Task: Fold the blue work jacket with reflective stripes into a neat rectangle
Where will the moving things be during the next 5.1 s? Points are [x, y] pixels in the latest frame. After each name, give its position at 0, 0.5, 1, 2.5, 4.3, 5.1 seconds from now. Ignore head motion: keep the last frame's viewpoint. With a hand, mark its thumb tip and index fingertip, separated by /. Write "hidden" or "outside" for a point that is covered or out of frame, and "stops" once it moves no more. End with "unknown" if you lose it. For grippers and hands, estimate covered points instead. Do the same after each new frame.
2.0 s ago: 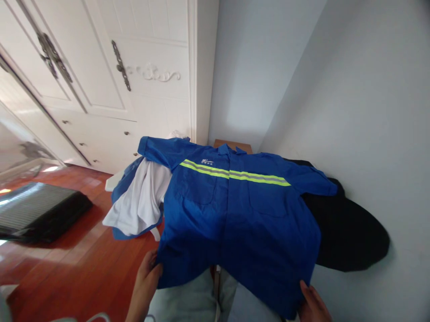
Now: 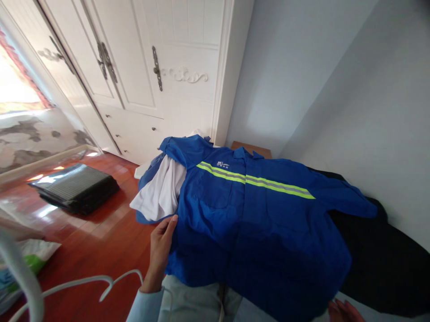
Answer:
blue work jacket with reflective stripes: [249, 225] [250, 225] [250, 223] [251, 225] [242, 217] [242, 217]
left hand: [177, 218]/[178, 220] [180, 216]/[179, 215] [170, 215]/[172, 219] [167, 206]/[172, 209] unknown

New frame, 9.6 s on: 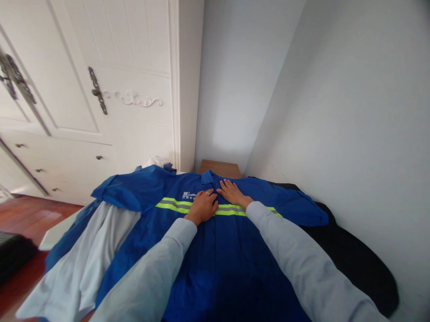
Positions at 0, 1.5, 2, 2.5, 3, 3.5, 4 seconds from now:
right hand: [217, 189]/[220, 181] [300, 203]/[308, 205] [316, 208]/[314, 212] [314, 191]/[313, 188] [270, 215]/[263, 192] [266, 233]/[263, 216] [244, 189]/[235, 183]

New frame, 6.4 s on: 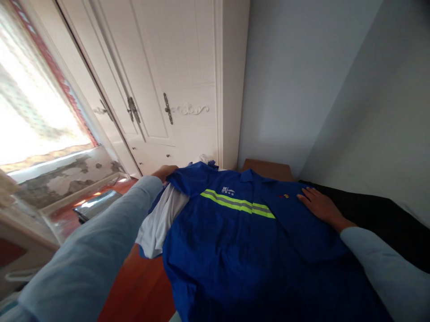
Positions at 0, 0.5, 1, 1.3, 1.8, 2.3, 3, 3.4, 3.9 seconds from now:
blue work jacket with reflective stripes: [253, 247] [256, 247] [258, 251] [257, 249] [256, 250] [256, 252] [242, 247] stops
left hand: [179, 169]/[175, 171] [237, 197]/[235, 190] [205, 206]/[213, 195] [199, 202]/[202, 197] [191, 194]/[197, 192] [197, 200]/[200, 200] [196, 201]/[200, 201] [198, 199]/[200, 199] [196, 203]/[201, 199]
right hand: [299, 196]/[301, 190] [298, 197]/[301, 191] [300, 197]/[302, 191] [300, 197]/[303, 191] [301, 198]/[302, 192] [301, 198]/[302, 192] [233, 198]/[231, 199] [234, 201]/[230, 197] [225, 206]/[225, 209]

